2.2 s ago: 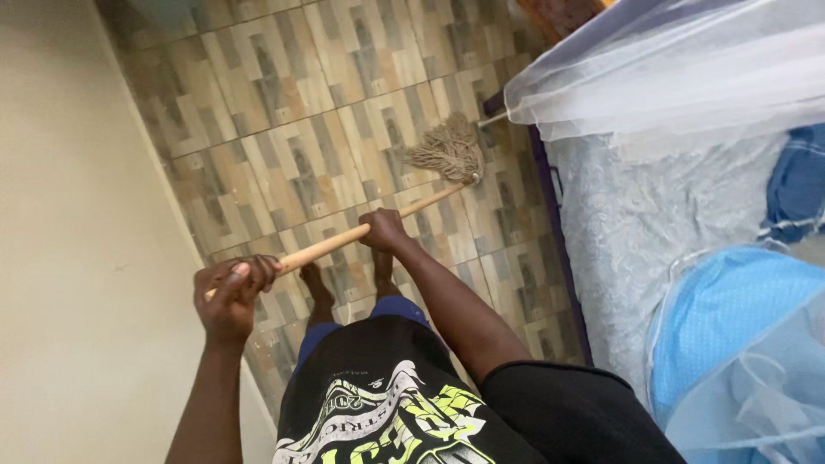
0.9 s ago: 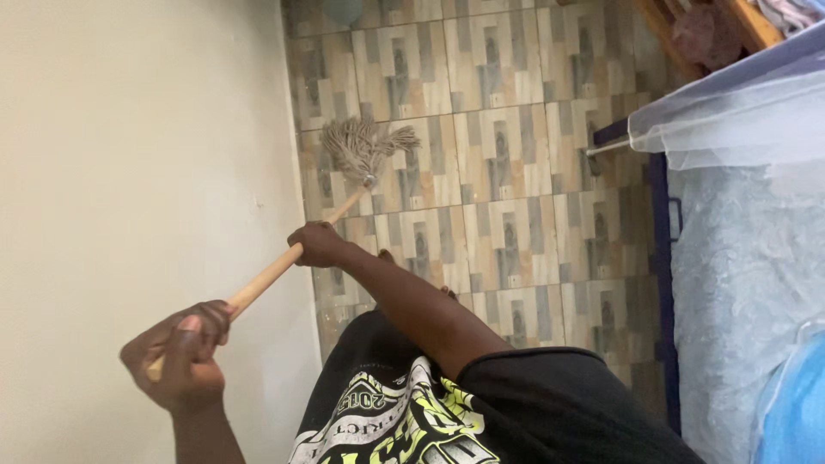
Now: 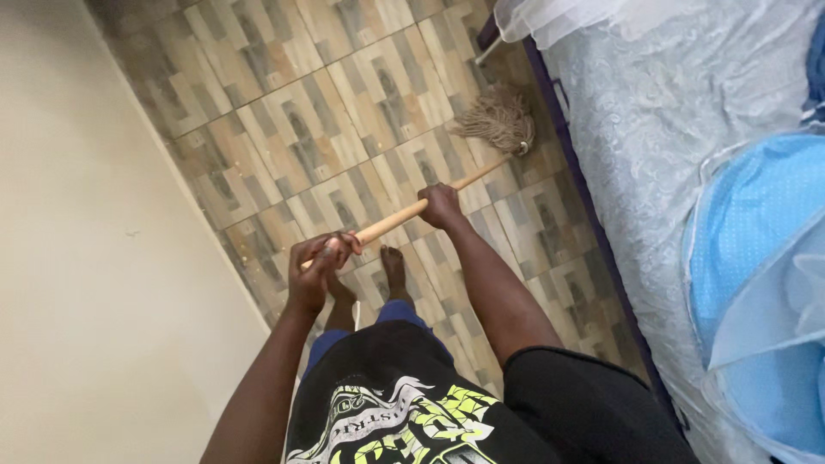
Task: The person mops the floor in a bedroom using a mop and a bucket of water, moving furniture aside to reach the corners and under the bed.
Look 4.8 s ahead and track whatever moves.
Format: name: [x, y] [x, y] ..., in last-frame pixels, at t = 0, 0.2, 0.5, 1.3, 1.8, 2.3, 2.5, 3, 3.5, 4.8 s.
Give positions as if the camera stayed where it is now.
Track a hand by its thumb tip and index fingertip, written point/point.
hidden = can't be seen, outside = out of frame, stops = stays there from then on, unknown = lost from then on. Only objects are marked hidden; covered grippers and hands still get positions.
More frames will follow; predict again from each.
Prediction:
string mop with wooden handle: [412, 210] [417, 224] [352, 234] [126, 343] [185, 398] [378, 249] [457, 249] [395, 308] [271, 370] outside
left hand: [331, 244]/[337, 264] [346, 247]/[352, 268] [276, 294]/[282, 313] [29, 458]/outside outside [275, 295]/[292, 309] [392, 278]/[404, 284] [341, 395]/[338, 395] outside outside
right hand: [417, 208]/[420, 208] [423, 222]/[426, 220] [363, 225]/[367, 223] [171, 324]/[176, 317] [227, 382]/[228, 377] [397, 246]/[399, 246] [462, 248]/[465, 247] [401, 286]/[406, 285] [285, 319]/[291, 316] [348, 455]/[340, 449]

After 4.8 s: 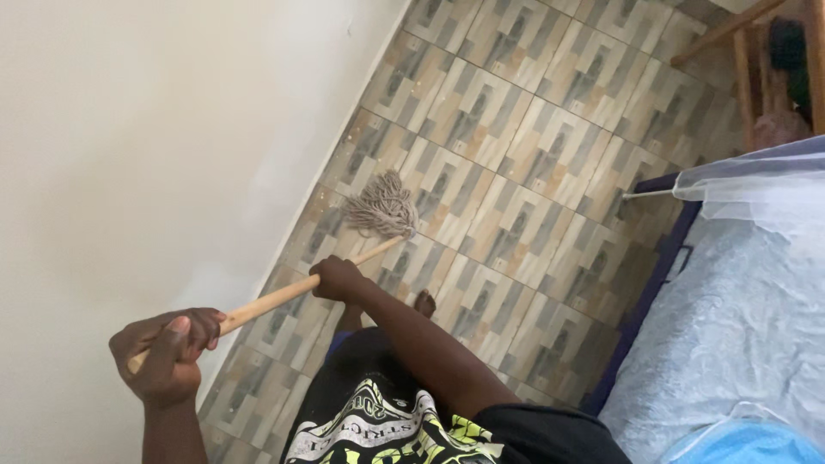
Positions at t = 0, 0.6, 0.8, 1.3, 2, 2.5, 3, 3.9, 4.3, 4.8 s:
string mop with wooden handle: [307, 284] [447, 282] [505, 295] [542, 316] [386, 260] [249, 264] [249, 363] [487, 372] [438, 384] [295, 389]
left hand: [180, 316]/[196, 352] [366, 287]/[366, 313] [448, 296]/[451, 313] [544, 298]/[527, 315] [366, 324]/[346, 330] [197, 330]/[187, 342] [139, 451]/[157, 463] [418, 381]/[421, 404] [382, 419]/[394, 433] outside
right hand: [317, 292]/[315, 283] [445, 293]/[443, 285] [499, 298]/[498, 295] [513, 318]/[519, 318] [375, 253]/[384, 254] [267, 268]/[274, 263] [267, 363]/[259, 349] [482, 367]/[484, 365] [429, 362]/[431, 362] [299, 361]/[307, 356]

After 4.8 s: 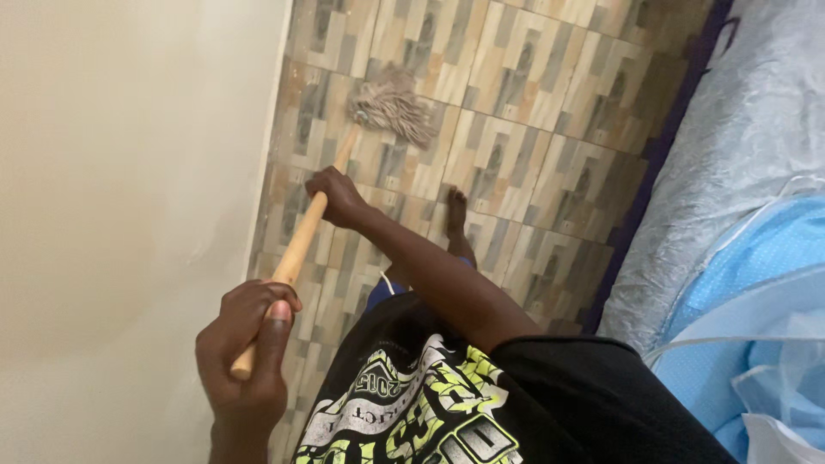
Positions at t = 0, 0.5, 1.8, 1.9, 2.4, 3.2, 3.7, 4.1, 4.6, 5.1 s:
string mop with wooden handle: [316, 209] [299, 293] [617, 193] [616, 203] [515, 259] [434, 246] [541, 176] [614, 169] [564, 221] [446, 234]
left hand: [284, 306]/[293, 310] [179, 434]/[182, 432] [624, 200]/[611, 226] [633, 212]/[617, 240] [548, 350]/[540, 361] [271, 361]/[294, 351] [467, 215]/[477, 238] [590, 141]/[583, 165] [591, 188]/[569, 212] [466, 340]/[446, 351]
right hand: [315, 208]/[322, 200] [308, 287]/[308, 281] [573, 196]/[577, 195] [566, 204]/[571, 202] [470, 235]/[480, 234] [390, 290]/[391, 284] [524, 180]/[522, 175] [579, 177]/[577, 173] [518, 214]/[523, 216] [407, 210]/[416, 210]

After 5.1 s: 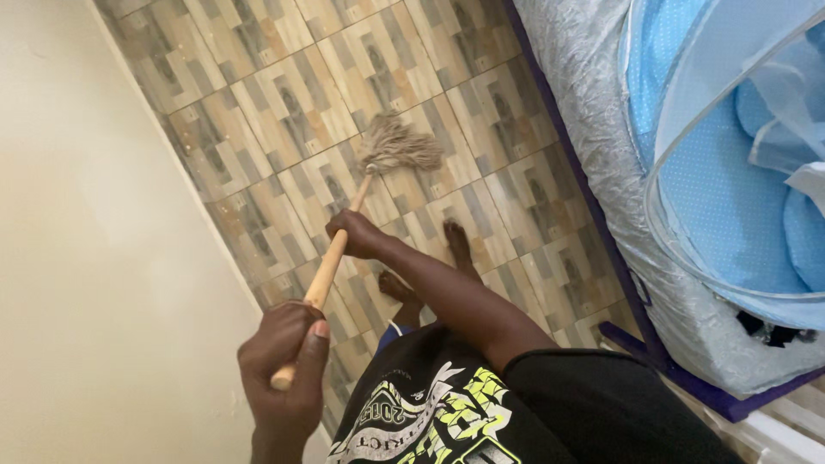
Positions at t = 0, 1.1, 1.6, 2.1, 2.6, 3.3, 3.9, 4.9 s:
string mop with wooden handle: [338, 245] [505, 272] [518, 304] [377, 351] [265, 411] outside [398, 405] outside
left hand: [317, 322]/[317, 342] [440, 330]/[454, 358] [524, 368]/[527, 392] outside outside outside outside outside
right hand: [334, 246]/[340, 241] [492, 266]/[489, 264] [490, 295]/[495, 291] [366, 317]/[372, 313] [280, 372]/[279, 367] outside/[326, 451] [405, 376]/[405, 367] [368, 463]/[372, 459]

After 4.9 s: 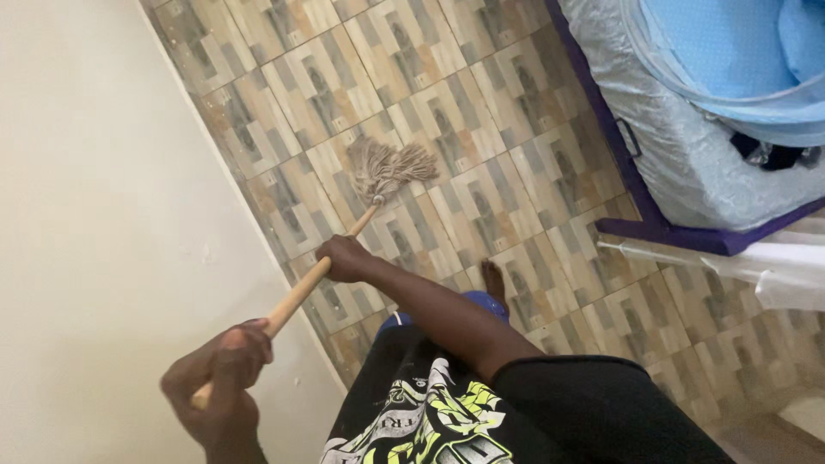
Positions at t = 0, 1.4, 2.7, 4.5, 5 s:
string mop with wooden handle: [320, 269] [647, 344] outside outside outside
left hand: [236, 332]/[261, 366] [740, 368]/[712, 385] outside outside outside
right hand: [323, 268]/[328, 266] [589, 321]/[593, 320] outside outside outside

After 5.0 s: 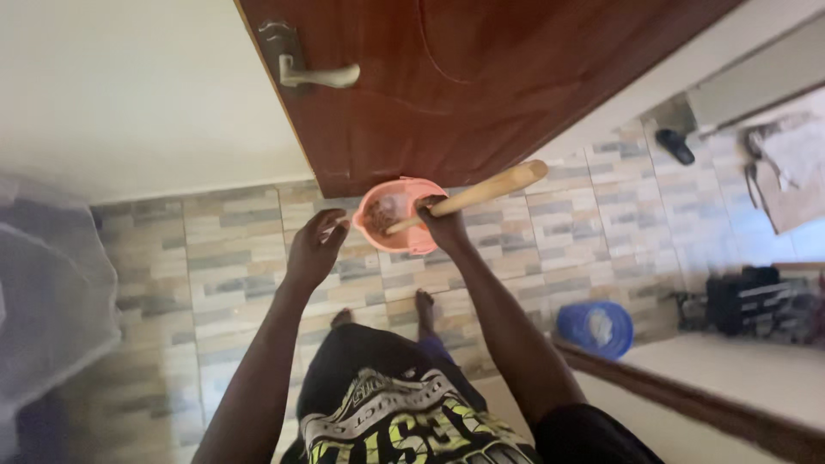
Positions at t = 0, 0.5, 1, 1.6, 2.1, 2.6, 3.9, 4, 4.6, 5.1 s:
string mop with wooden handle: [451, 205] [456, 159] [434, 152] [398, 175] [399, 166] [430, 128] [552, 97] [566, 93] [547, 105] [535, 45]
left hand: [344, 221]/[344, 210] [418, 154]/[414, 129] [414, 151]/[419, 133] [403, 155]/[412, 143] [387, 156]/[408, 146] [423, 154]/[412, 144] [379, 245]/[373, 236] [378, 246]/[374, 236] [371, 263]/[368, 254] [521, 144]/[484, 112]
right hand: [419, 209]/[425, 213] [430, 198]/[433, 145] [427, 179]/[432, 135] [406, 202]/[406, 166] [402, 183]/[400, 155] [414, 112]/[415, 97] unknown

